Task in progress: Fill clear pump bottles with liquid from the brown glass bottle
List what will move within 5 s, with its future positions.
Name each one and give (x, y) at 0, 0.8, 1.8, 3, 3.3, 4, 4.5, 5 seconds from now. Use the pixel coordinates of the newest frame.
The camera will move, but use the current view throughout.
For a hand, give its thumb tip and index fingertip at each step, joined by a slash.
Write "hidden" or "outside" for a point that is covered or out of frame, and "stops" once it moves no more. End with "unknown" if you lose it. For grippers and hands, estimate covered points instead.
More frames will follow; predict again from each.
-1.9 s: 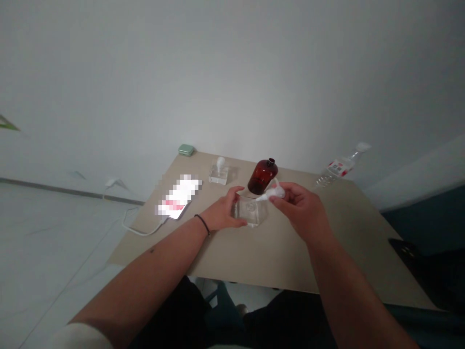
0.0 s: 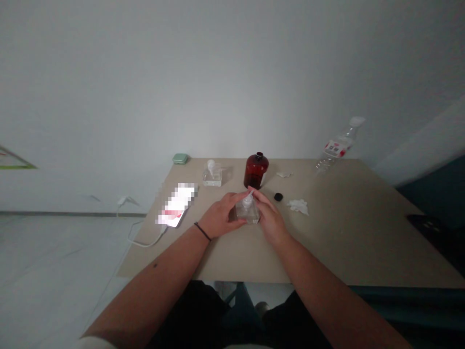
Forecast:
left hand: (246, 222)/(249, 193) (245, 221)/(249, 193) (244, 223)/(237, 190) (245, 224)/(250, 194) (244, 224)/(244, 191) (248, 224)/(240, 189) (252, 223)/(240, 190) (255, 224)/(242, 194)
right hand: (255, 201)/(249, 194) (254, 209)/(245, 196) (244, 202)/(251, 200) (247, 204)/(242, 199) (244, 205)/(247, 206) (247, 204)/(244, 199) (251, 200)/(252, 183) (249, 201)/(240, 197)

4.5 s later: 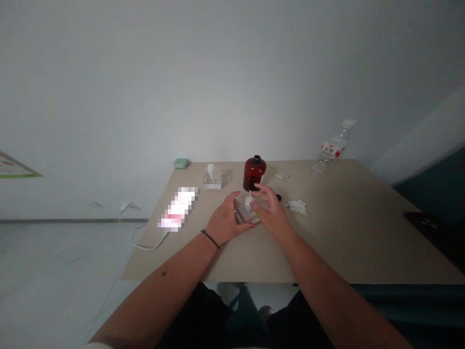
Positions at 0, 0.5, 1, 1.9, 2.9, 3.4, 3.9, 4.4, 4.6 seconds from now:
crumpled white tissue: (296, 207) (296, 207) (296, 207) hidden (261, 200) (265, 208) (261, 201) (255, 200) (261, 201)
left hand: (251, 225)/(239, 192) (255, 225)/(241, 196) (258, 228)/(245, 200) (257, 230)/(246, 200) (249, 223)/(242, 200) (249, 229)/(244, 197) (245, 220)/(241, 200) (254, 234)/(245, 194) (245, 220)/(239, 197)
right hand: (250, 201)/(250, 185) (248, 202)/(239, 199) (246, 202)/(255, 206) (277, 195)/(278, 204) (259, 200)/(252, 199) (261, 208)/(258, 207) (255, 202)/(252, 203) (250, 201)/(247, 200) (254, 201)/(252, 201)

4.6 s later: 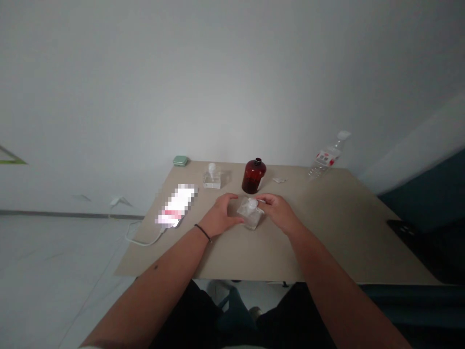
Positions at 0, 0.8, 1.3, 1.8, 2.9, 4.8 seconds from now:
clear square pump bottle: (250, 214) (243, 210) (233, 207) (231, 206) (231, 210) hidden
white pump head: (252, 205) (241, 200) (228, 194) (223, 191) (223, 190) hidden
crumpled white tissue: (261, 202) (256, 213) (251, 211) (249, 209) (248, 194) (238, 196)
left hand: (244, 220)/(238, 198) (246, 220)/(238, 202) (238, 214)/(229, 196) (230, 211)/(225, 192) (220, 206)/(230, 196) unknown
right hand: (253, 202)/(251, 202) (255, 211)/(255, 213) (249, 210)/(249, 211) (248, 211)/(248, 211) (246, 196)/(246, 193) (237, 199)/(239, 199)

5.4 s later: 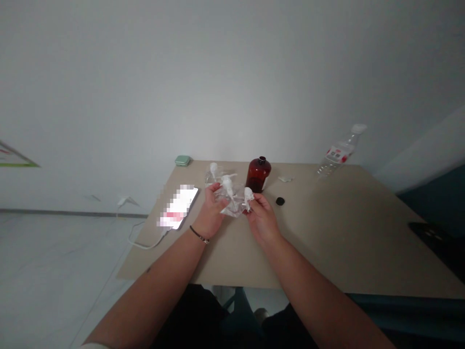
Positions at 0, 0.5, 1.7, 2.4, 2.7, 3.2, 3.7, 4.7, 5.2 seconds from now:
clear square pump bottle: (231, 201) (235, 204) (237, 206) (232, 203) (232, 199) (234, 203) (242, 209) (244, 204) (245, 202)
white pump head: (227, 182) (231, 184) (233, 185) (233, 181) (232, 179) (230, 182) (239, 187) stops
crumpled white tissue: (248, 197) (252, 195) (253, 194) (252, 197) (253, 196) (250, 194) (256, 191) hidden hidden
left hand: (226, 198)/(223, 186) (230, 207)/(227, 188) (229, 205)/(230, 190) (221, 196)/(228, 185) (223, 192)/(226, 183) (230, 209)/(231, 189) (234, 213)/(237, 192) unknown

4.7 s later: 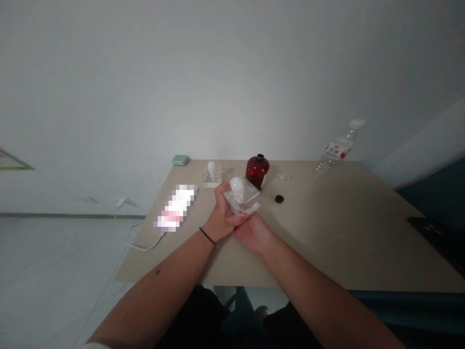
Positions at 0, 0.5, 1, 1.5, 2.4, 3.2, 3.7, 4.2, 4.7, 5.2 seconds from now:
clear square pump bottle: (243, 203) (244, 200) (234, 191) (242, 199) (233, 191) (240, 196) (230, 189) (225, 185) (247, 206) (231, 195)
white pump head: (236, 187) (236, 188) (224, 179) (234, 185) (220, 182) (230, 187) (218, 181) (213, 173) (250, 193) (240, 184)
crumpled white tissue: hidden hidden (241, 213) (252, 212) (245, 205) (258, 192) (248, 198) (235, 214) (264, 215) (264, 215)

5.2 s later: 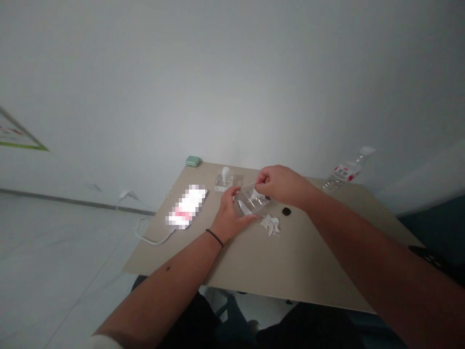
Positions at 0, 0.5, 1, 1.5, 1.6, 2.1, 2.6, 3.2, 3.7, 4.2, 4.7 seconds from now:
clear square pump bottle: (251, 202) (243, 180) stops
white pump head: (256, 193) (248, 170) (244, 174) stops
crumpled white tissue: (270, 225) (270, 225) (270, 225) (270, 225) (270, 225) (270, 225) (270, 225) (270, 225) (270, 225) (268, 221) (285, 219)
brown glass bottle: (265, 185) (265, 185) (265, 185) (265, 185) (265, 185) (265, 185) (265, 185) (268, 184) (252, 199) (250, 206) (258, 215)
left hand: (255, 216)/(239, 189) (241, 207)/(240, 198) (242, 210)/(245, 204) (242, 209)/(245, 204) (242, 209)/(245, 204) (242, 209)/(245, 204) (239, 207)/(242, 202) (240, 208)/(243, 203) (256, 221)/(241, 189) (255, 224)/(246, 193) (259, 236)/(253, 201)
right hand: (259, 188)/(259, 188) (247, 164)/(250, 168) unknown

